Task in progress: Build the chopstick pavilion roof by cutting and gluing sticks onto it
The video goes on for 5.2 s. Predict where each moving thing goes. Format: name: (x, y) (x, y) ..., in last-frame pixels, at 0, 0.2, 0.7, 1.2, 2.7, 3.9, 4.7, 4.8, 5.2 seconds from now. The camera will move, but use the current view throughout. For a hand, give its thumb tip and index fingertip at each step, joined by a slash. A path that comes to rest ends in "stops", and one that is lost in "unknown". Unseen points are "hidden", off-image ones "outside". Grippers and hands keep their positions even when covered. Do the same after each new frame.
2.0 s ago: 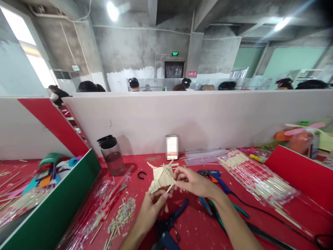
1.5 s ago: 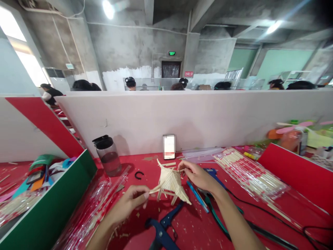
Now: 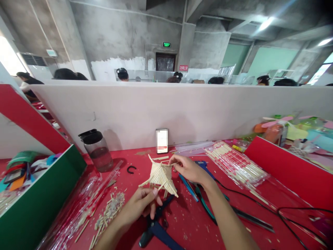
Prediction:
chopstick pavilion model: (161, 175) (161, 175) (161, 175) (161, 175) (153, 168) stops
short wooden stick: (160, 188) (160, 189) (160, 188) (160, 188) (155, 178) stops
left hand: (160, 187)/(162, 206) (160, 189)/(163, 210) (160, 190)/(164, 204) (161, 189)/(166, 197) (154, 181)/(156, 190) (154, 182)/(156, 188) (156, 181)/(157, 188) (156, 182)/(158, 187) (155, 181)/(158, 185)
right hand: (174, 165)/(170, 166) (174, 165)/(170, 166) (173, 166)/(170, 167) (173, 166)/(170, 168) (160, 175)/(161, 165) (163, 171)/(162, 165) stops

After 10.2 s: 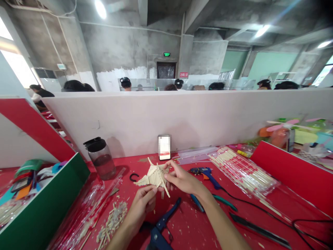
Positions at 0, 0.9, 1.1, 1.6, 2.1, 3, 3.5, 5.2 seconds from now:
short wooden stick: (158, 186) (158, 186) (158, 186) (158, 186) (158, 186) (159, 189) (157, 190) (149, 203)
green-handled pliers: (214, 201) (214, 201) (214, 201) (214, 201) (206, 201) (181, 215) (182, 216) (160, 224)
left hand: (159, 187)/(163, 192) (159, 187)/(163, 192) (158, 187)/(163, 193) (157, 187)/(162, 191) (158, 189)/(162, 192) (159, 192)/(162, 200) (156, 193)/(159, 201) (146, 206)/(149, 217)
right hand: (163, 175)/(165, 171) (163, 175)/(165, 171) (163, 175)/(165, 171) (186, 167)/(185, 167) (204, 205)/(207, 189) (181, 226)/(175, 202) (187, 222)/(177, 202) (164, 241)/(158, 214)

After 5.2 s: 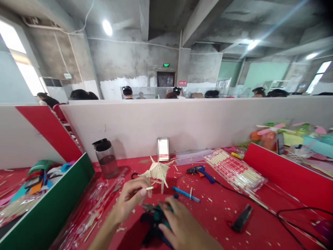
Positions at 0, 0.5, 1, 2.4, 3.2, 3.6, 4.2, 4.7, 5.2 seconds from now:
short wooden stick: (149, 188) (148, 189) (147, 179) (157, 181) (160, 186) stops
green-handled pliers: (159, 212) (139, 194) (123, 181) stops
dark blue pipe cutter: (153, 228) (153, 228) (166, 206) (170, 202) (170, 199) stops
left hand: (147, 189)/(149, 200) (146, 188)/(152, 200) (146, 181)/(150, 188) (158, 184)/(158, 193) (161, 187)/(162, 194) (161, 188)/(162, 195) (161, 187)/(162, 194) (161, 190)/(163, 196) (159, 188)/(159, 196)

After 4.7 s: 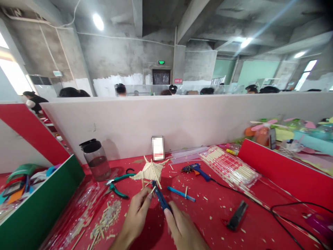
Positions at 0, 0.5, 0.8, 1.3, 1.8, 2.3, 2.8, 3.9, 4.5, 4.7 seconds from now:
short wooden stick: (153, 190) (151, 188) (147, 184) (150, 183) stops
dark blue pipe cutter: (163, 202) (162, 201) (167, 209) (164, 216) stops
left hand: (154, 193)/(156, 199) (151, 191)/(152, 199) (148, 187)/(151, 195) (152, 184)/(155, 189) stops
right hand: (166, 209)/(164, 202) (167, 207)/(163, 201) (170, 217)/(171, 203) (164, 236)/(165, 206) (162, 171)/(157, 169) (158, 174)/(155, 171) stops

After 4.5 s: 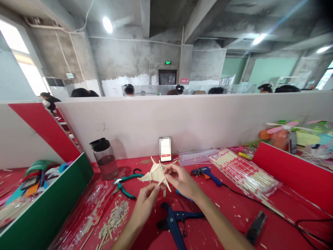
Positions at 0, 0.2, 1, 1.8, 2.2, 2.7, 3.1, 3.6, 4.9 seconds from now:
right hand: (166, 175)/(165, 175) (166, 175)/(165, 175) (165, 176)/(165, 175) (166, 175)/(165, 176) (166, 175)/(165, 176) (166, 175)/(165, 176) (165, 176)/(165, 176) (167, 175)/(165, 176) (197, 196)/(196, 195)

